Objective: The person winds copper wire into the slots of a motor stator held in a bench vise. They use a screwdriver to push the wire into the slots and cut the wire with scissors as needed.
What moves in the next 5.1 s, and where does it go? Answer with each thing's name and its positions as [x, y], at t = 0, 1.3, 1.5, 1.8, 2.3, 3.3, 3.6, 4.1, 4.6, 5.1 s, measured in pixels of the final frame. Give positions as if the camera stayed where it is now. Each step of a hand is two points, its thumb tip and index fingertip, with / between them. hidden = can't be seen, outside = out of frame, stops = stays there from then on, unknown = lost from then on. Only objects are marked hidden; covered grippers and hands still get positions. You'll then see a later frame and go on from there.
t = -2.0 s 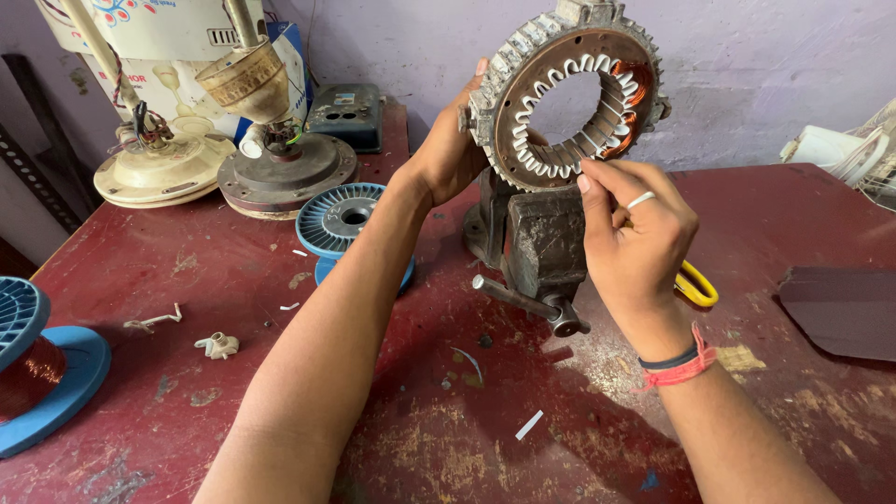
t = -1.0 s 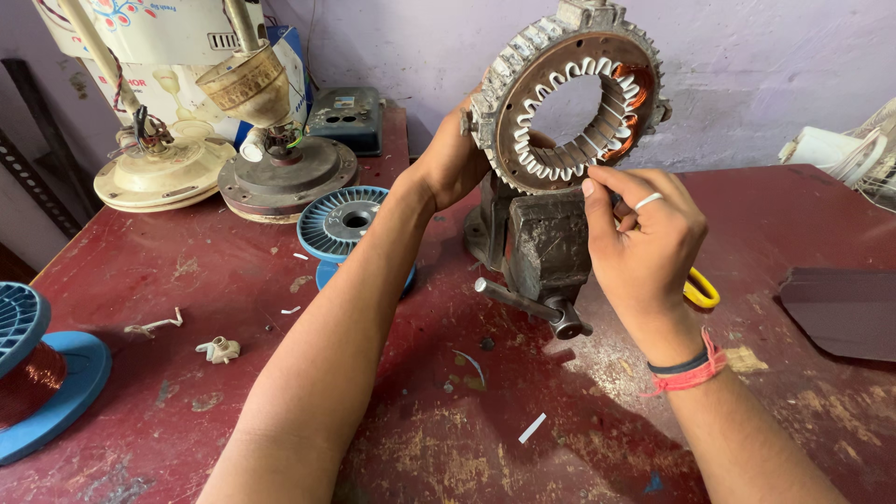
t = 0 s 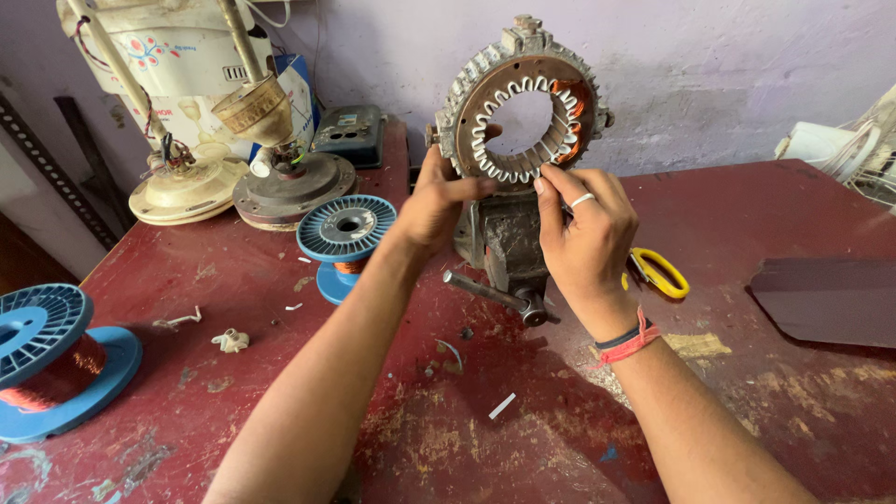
thin copper wire strand: [538, 175] [529, 174] [528, 174] [534, 175] [535, 174] [518, 175] [513, 183] [527, 183] [535, 176] [534, 175]
left hand: [484, 189]/[479, 137] [525, 189]/[508, 143] [522, 192]/[507, 143] [522, 189]/[506, 142] [519, 187]/[503, 143] [513, 191]/[505, 154] [511, 192]/[504, 152] [513, 192]/[506, 155] stops
right hand: [541, 182]/[545, 168] [533, 173]/[569, 159] [532, 175]/[571, 159] [535, 176]/[575, 164] [538, 174]/[569, 170] [528, 179]/[514, 145] [521, 187]/[514, 152] [532, 187]/[537, 181] [543, 177]/[541, 169] [542, 178]/[540, 167]

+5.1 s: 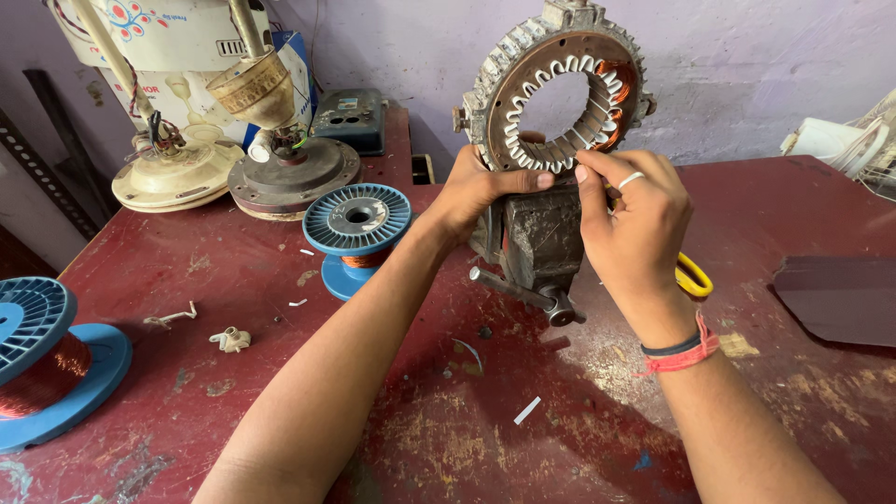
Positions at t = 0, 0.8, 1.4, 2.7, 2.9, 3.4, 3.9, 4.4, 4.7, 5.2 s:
thin copper wire strand: [575, 164] [571, 170] [566, 168] [575, 168] [575, 163] [577, 167] [577, 171] [589, 170] [582, 164] [592, 176]
right hand: [584, 167]/[582, 155] [576, 179]/[579, 163] [576, 175]/[576, 165] [581, 175]/[591, 166] [577, 162]/[612, 158] [579, 168]/[613, 159] [578, 171]/[591, 174] [596, 168]/[599, 179] [586, 164]/[589, 168] [602, 172]/[599, 184]

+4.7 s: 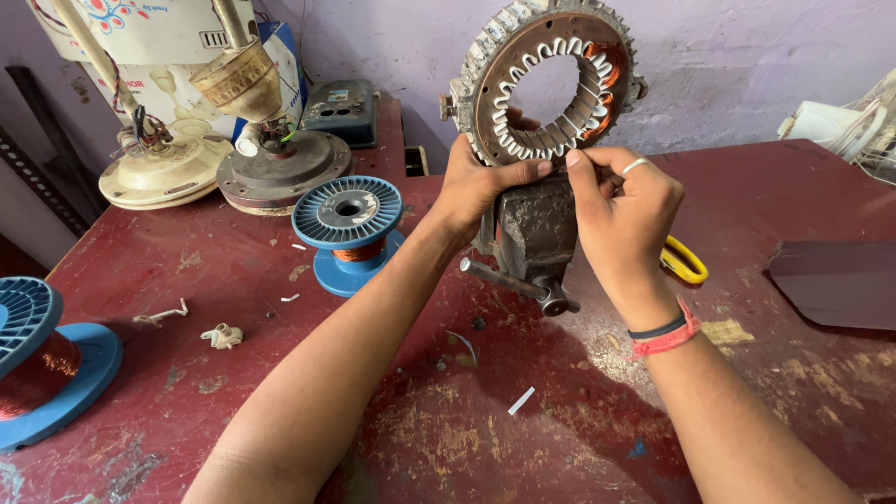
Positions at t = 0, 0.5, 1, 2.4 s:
thin copper wire strand: [571, 153] [581, 165] [584, 170] [579, 180]
left hand: [547, 169]/[529, 125] [547, 171]/[537, 136] [544, 171]/[532, 132] [543, 168]/[537, 143]
right hand: [575, 153]/[579, 156] [592, 160]/[589, 173] [600, 165]/[597, 177] [592, 178]/[591, 190]

